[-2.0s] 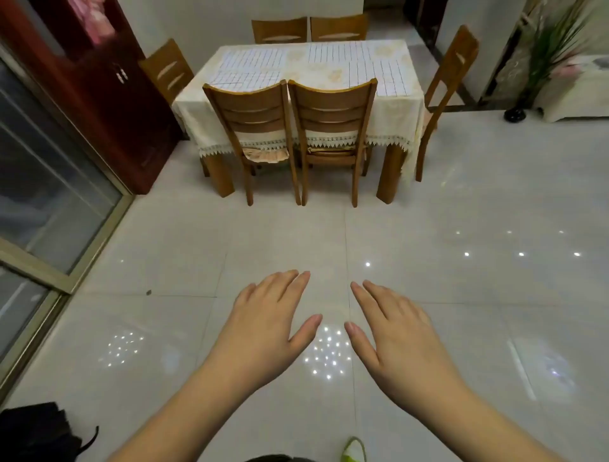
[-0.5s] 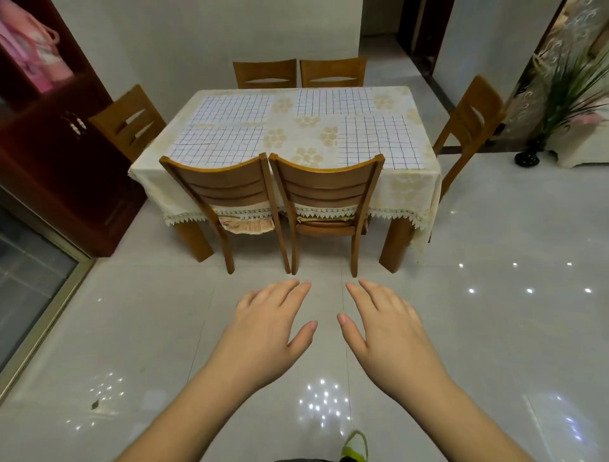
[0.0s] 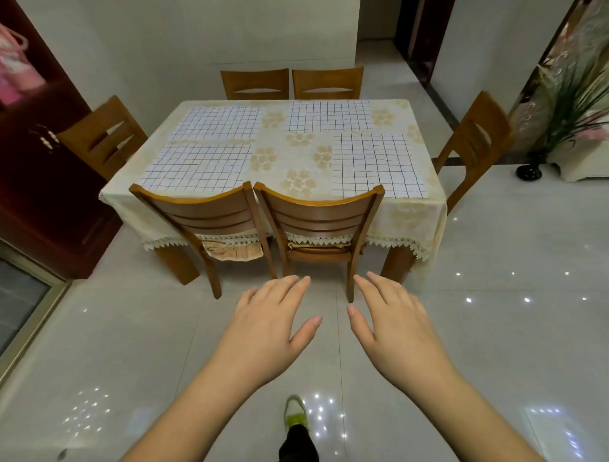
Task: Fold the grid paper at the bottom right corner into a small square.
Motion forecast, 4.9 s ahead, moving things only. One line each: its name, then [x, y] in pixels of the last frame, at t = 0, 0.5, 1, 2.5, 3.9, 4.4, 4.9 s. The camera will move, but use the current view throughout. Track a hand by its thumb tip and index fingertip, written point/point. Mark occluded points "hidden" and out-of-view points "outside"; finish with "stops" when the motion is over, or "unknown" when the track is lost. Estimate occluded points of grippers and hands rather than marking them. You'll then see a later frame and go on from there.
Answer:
left hand: [321, 312]/[312, 265] [297, 217]/[295, 201] [343, 177]/[337, 169] [362, 135]/[358, 136] [356, 170]/[354, 165] [346, 166]/[342, 162] [341, 167]/[336, 164]
right hand: [350, 304]/[355, 269] [324, 218]/[334, 214] [362, 170]/[366, 163] [378, 150]/[382, 145] [379, 173]/[378, 165] [397, 164]/[401, 157] [405, 164]/[410, 159]

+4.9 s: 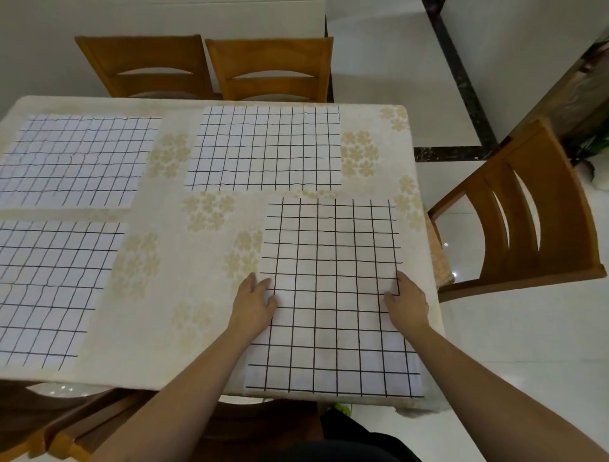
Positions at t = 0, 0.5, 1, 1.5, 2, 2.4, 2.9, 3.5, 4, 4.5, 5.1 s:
white grid-patterned paper mat: [333, 284] [335, 288] [332, 284] [316, 288] [283, 267] [260, 258] [286, 307] stops
left hand: [272, 296]/[267, 278] [267, 284]/[266, 272] [262, 277]/[265, 268] [230, 268]/[231, 257] [174, 240]/[171, 237] [139, 251]/[140, 242] [202, 340]/[206, 330] [208, 341]/[206, 322] [205, 344]/[209, 327] [236, 367]/[242, 365] [282, 354]/[278, 361]
right hand: [387, 292]/[397, 274] [397, 287]/[410, 276] [391, 275]/[400, 280] [400, 262]/[401, 249] [383, 238]/[385, 234] [380, 255]/[375, 247] [356, 362]/[346, 352] [298, 360]/[297, 327] [278, 352]/[282, 325] [285, 320]/[289, 291] [292, 274]/[292, 254]

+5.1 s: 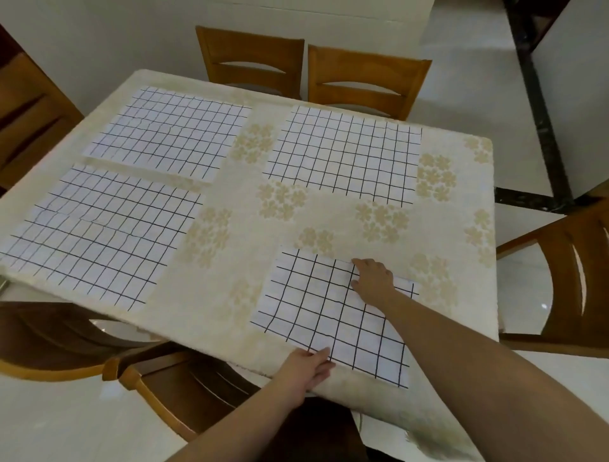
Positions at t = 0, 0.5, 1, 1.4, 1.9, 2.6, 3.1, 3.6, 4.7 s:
white grid-patterned paper mat: [336, 311] [329, 323] [310, 318] [313, 313] [340, 293] [338, 321] [331, 333] [328, 335] [351, 337]
left hand: [330, 353]/[323, 358] [313, 340]/[305, 353] [283, 317]/[285, 332] [265, 282]/[266, 297] [281, 253]/[283, 260] [272, 319]/[276, 320] [271, 341]/[270, 340] [272, 340]/[268, 334] [340, 373]/[342, 362]
right hand: [352, 279]/[354, 260] [337, 275]/[349, 276] [345, 267]/[345, 273] [367, 273]/[364, 268] [403, 286]/[401, 273] [385, 372]/[381, 369] [369, 386]/[370, 366] [354, 367]/[357, 343] [345, 340]/[351, 339]

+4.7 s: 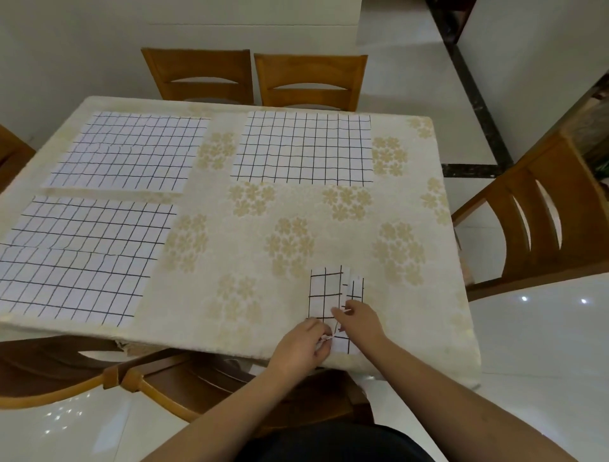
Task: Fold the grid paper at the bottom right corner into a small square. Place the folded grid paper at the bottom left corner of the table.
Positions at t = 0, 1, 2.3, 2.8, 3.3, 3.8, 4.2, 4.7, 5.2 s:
white grid-patterned paper mat: [336, 303] [338, 311] [338, 312] [338, 312] [338, 313] [332, 310] [331, 301] [334, 310] [368, 339]
left hand: [331, 335]/[332, 326] [324, 344]/[328, 306] [336, 332]/[333, 292] [328, 350]/[312, 306] [313, 330]/[309, 328] [298, 317]/[300, 305] [303, 304]/[303, 317] [300, 299]/[293, 291] [330, 318]/[321, 302]
right hand: [332, 307]/[337, 307] [355, 317]/[358, 323] [351, 324]/[356, 304] [351, 324]/[356, 311] [343, 287]/[345, 264] [337, 282]/[348, 283] [347, 278]/[345, 279] [358, 302]/[355, 308] [394, 349]/[397, 343]

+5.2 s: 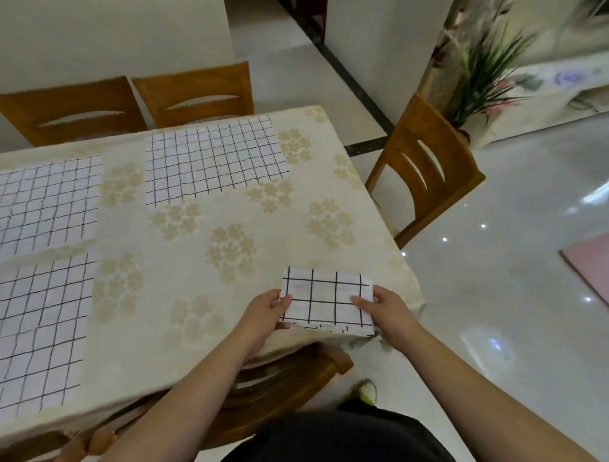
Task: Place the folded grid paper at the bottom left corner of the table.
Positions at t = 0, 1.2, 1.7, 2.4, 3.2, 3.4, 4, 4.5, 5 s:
white grid-patterned paper mat: [327, 300] [539, 319] [547, 275] [572, 201] [542, 135] [526, 117] [484, 87] [465, 68] [414, 69]
left hand: [289, 295]/[278, 287] [496, 297]/[493, 306] [506, 257]/[508, 260] [536, 189]/[539, 189] [517, 129]/[512, 133] [499, 115]/[492, 121] [468, 90]/[466, 93] [448, 75]/[451, 75] [401, 74]/[401, 76]
right hand: [350, 298]/[351, 293] [576, 330]/[567, 322] [585, 281]/[577, 275] [600, 204]/[595, 200] [563, 131]/[559, 132] [550, 107]/[543, 111] [493, 77]/[491, 77] [468, 58]/[466, 58] [418, 60]/[415, 61]

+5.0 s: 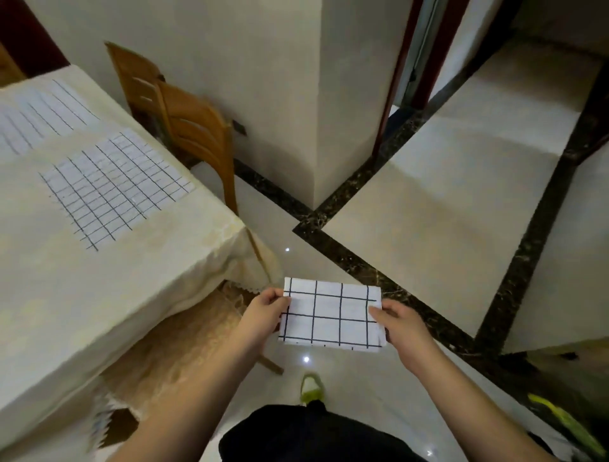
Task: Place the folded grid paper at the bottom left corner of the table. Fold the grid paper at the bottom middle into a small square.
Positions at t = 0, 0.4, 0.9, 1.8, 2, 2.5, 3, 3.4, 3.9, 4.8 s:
white grid-patterned paper mat: [331, 314] [303, 262] [279, 225] [199, 223] [189, 225] [190, 221] [194, 224] stops
left hand: [289, 297]/[295, 300] [266, 263]/[269, 258] [244, 235]/[245, 232] [169, 244]/[162, 241] [159, 248]/[153, 244] [172, 246]/[159, 238] [193, 239]/[172, 236] [184, 239]/[166, 231] [171, 201]/[171, 205] [188, 161]/[189, 168]
right hand: [370, 310]/[366, 306] [337, 255]/[333, 254] [302, 217]/[299, 217] [223, 210]/[222, 210] [216, 211]/[215, 212] [190, 204]/[191, 207] [210, 227]/[206, 223] [197, 204]/[190, 203] [197, 170]/[196, 174] [203, 127]/[201, 130]

